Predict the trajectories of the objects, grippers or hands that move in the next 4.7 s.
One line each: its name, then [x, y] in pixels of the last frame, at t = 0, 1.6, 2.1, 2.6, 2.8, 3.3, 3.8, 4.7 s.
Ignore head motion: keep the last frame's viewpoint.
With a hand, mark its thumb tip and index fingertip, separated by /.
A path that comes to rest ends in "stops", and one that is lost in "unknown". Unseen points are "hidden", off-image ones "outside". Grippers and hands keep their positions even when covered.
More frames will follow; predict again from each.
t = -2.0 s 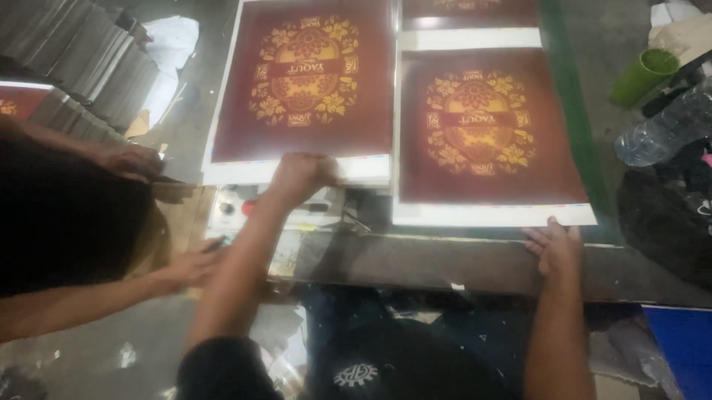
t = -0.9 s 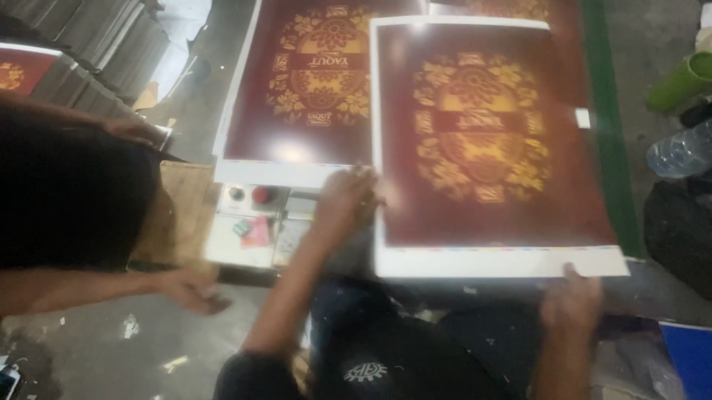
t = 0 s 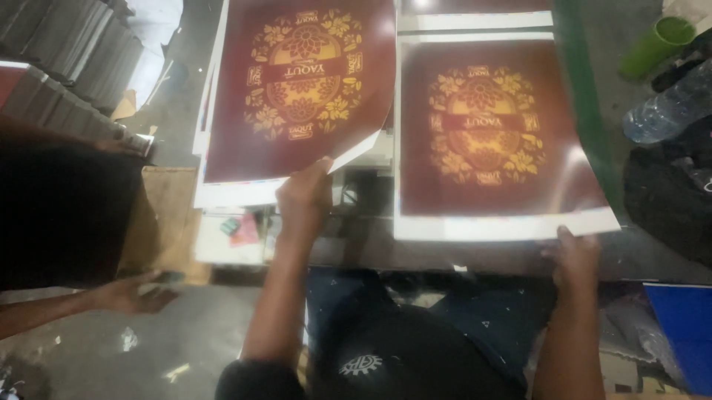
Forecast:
maroon and gold printed sheet: [306, 72] hidden [433, 128] [456, 62] [458, 69] stops
maroon and gold printed sheet: hidden [362, 72] [279, 88] [283, 9] [314, 45] [435, 92] [521, 124] [477, 85]
left hand: [325, 172]/[328, 162] [383, 129]/[359, 90] [349, 129]/[325, 111] [320, 120]/[323, 118] [359, 158]/[361, 141] [431, 202]/[426, 187] [355, 133]/[337, 113] [345, 133]/[334, 129]

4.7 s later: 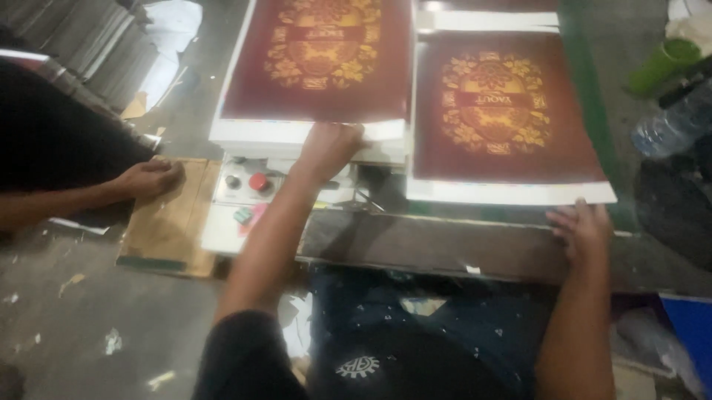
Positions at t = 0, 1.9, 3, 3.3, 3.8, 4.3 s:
maroon and gold printed sheet: [492, 103] [461, 1] hidden hidden hidden hidden
maroon and gold printed sheet: [325, 39] hidden [523, 2] [523, 2] [523, 2] hidden
maroon and gold printed sheet: hidden [310, 49] [338, 36] [400, 73] [509, 94] [490, 129]
maroon and gold printed sheet: hidden hidden hidden outside outside [333, 18]
left hand: [365, 140]/[354, 135] [336, 122]/[337, 120] [354, 134]/[356, 123] [448, 221]/[451, 198] [368, 133]/[341, 92] [342, 132]/[338, 121]

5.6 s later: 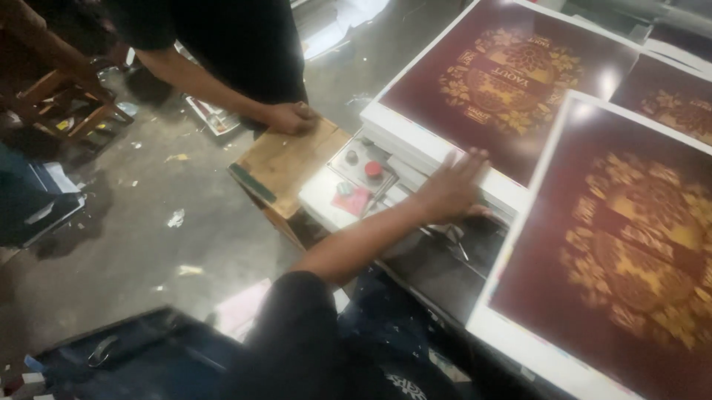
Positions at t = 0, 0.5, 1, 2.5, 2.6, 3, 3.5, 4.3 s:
maroon and gold printed sheet: hidden [623, 288] [638, 236] [675, 133] [675, 133] [675, 133] hidden hidden
maroon and gold printed sheet: [512, 80] [505, 78] [509, 80] hidden hidden [623, 231] [643, 213] [643, 213]
maroon and gold printed sheet: hidden hidden hidden [507, 87] [506, 87] [500, 72] [519, 80] [618, 236]
left hand: [488, 212]/[487, 164] [478, 158]/[479, 159] [468, 181]/[474, 175] [466, 170]/[464, 166] [464, 150]/[474, 149] [448, 165]/[443, 164] [454, 129]/[466, 127] [465, 201]/[479, 160]

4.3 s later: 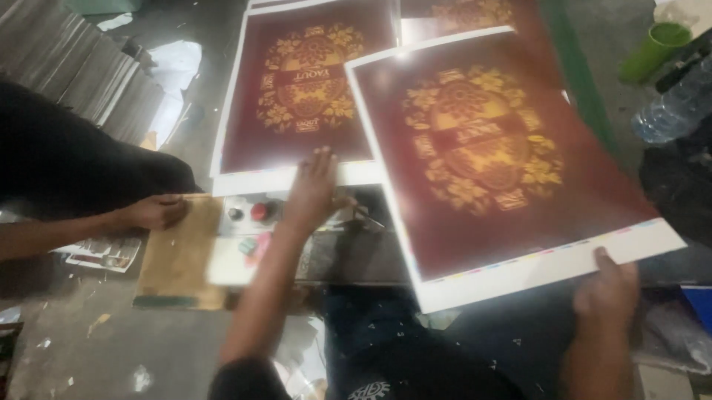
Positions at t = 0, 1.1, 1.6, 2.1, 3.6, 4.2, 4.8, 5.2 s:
maroon and gold printed sheet: [481, 139] [492, 115] [507, 79] [507, 79] hidden hidden hidden hidden
maroon and gold printed sheet: [315, 78] [303, 80] [393, 129] [479, 141] [499, 92] [505, 37] stops
maroon and gold printed sheet: hidden hidden [277, 71] [277, 71] [335, 86] [409, 113] [515, 147] [508, 158]
maroon and gold printed sheet: hidden hidden hidden hidden hidden [286, 67] [322, 67] [320, 59]
left hand: [351, 195]/[336, 156] [312, 165]/[316, 161] [444, 256]/[450, 238] [354, 179]/[328, 145] [344, 180]/[345, 174] [442, 220]/[442, 207] [341, 166]/[336, 139] [317, 121]/[318, 122]
right hand: [595, 251]/[599, 240] [568, 209]/[563, 206] [474, 242]/[466, 231] [598, 253]/[607, 239] [568, 178]/[565, 173] [509, 219]/[504, 213] [632, 270]/[639, 250] [624, 273]/[632, 256]

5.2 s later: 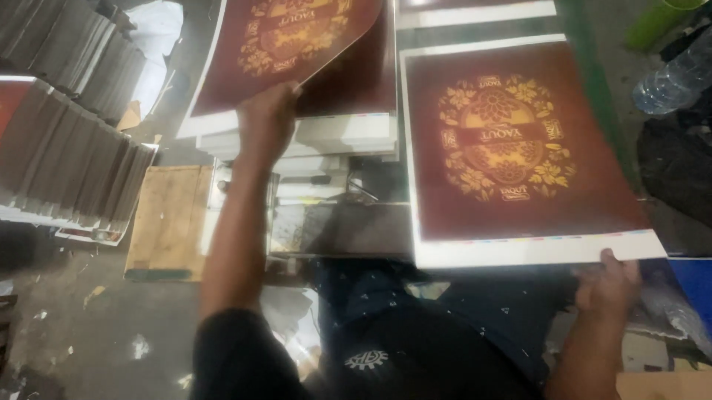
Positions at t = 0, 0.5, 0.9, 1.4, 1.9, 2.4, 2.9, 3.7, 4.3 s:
maroon and gold printed sheet: [497, 137] [486, 78] [521, 34] [521, 34] [521, 34] hidden hidden hidden hidden
maroon and gold printed sheet: [295, 24] [316, 61] [352, 85] [431, 101] [495, 129] [494, 118] [481, 59] [526, 1] [526, 1]
maroon and gold printed sheet: hidden hidden [236, 61] [236, 61] [296, 35] [308, 42] [321, 64] [461, 108] [493, 136]
maroon and gold printed sheet: hidden hidden hidden hidden hidden hidden [209, 78] [209, 78] [293, 34]
left hand: [295, 95]/[297, 96] [354, 159]/[353, 154] [410, 207]/[408, 197] [381, 154]/[377, 154] [324, 139]/[317, 123] [325, 126]/[324, 131] [371, 174]/[368, 168] [375, 151]/[367, 141] [326, 113]/[324, 115]
right hand: [607, 251]/[616, 234] [566, 157]/[566, 149] [488, 206]/[486, 190] [553, 217]/[552, 207] [610, 255]/[613, 236] [593, 225]/[596, 212] [564, 161]/[558, 160] [575, 231]/[577, 219] [599, 244]/[601, 231]

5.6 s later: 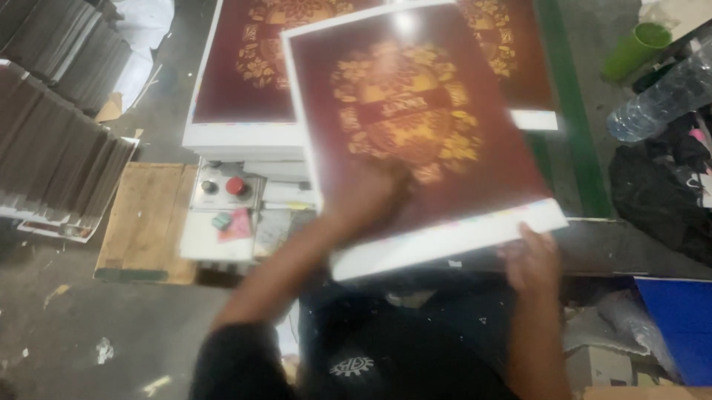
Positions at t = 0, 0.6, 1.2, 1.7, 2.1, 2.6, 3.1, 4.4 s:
maroon and gold printed sheet: [406, 111] [488, 146] [475, 120] [504, 73] [504, 73] hidden hidden hidden
maroon and gold printed sheet: [261, 44] [293, 40] [318, 59] [370, 104] [435, 126] [500, 150] [478, 163] [501, 50]
maroon and gold printed sheet: hidden hidden hidden [251, 67] [251, 67] [292, 90] hidden [391, 91]
left hand: [405, 190]/[400, 184] [325, 137]/[316, 124] [353, 147]/[351, 147] [447, 244]/[443, 234] [376, 170]/[376, 171] [331, 137]/[325, 124] unknown
right hand: [522, 226]/[519, 219] [594, 266]/[596, 254] [570, 211]/[569, 202] [475, 239]/[462, 223] [553, 244]/[551, 237] [614, 286]/[614, 275] [590, 281]/[593, 266] [465, 237]/[460, 243]

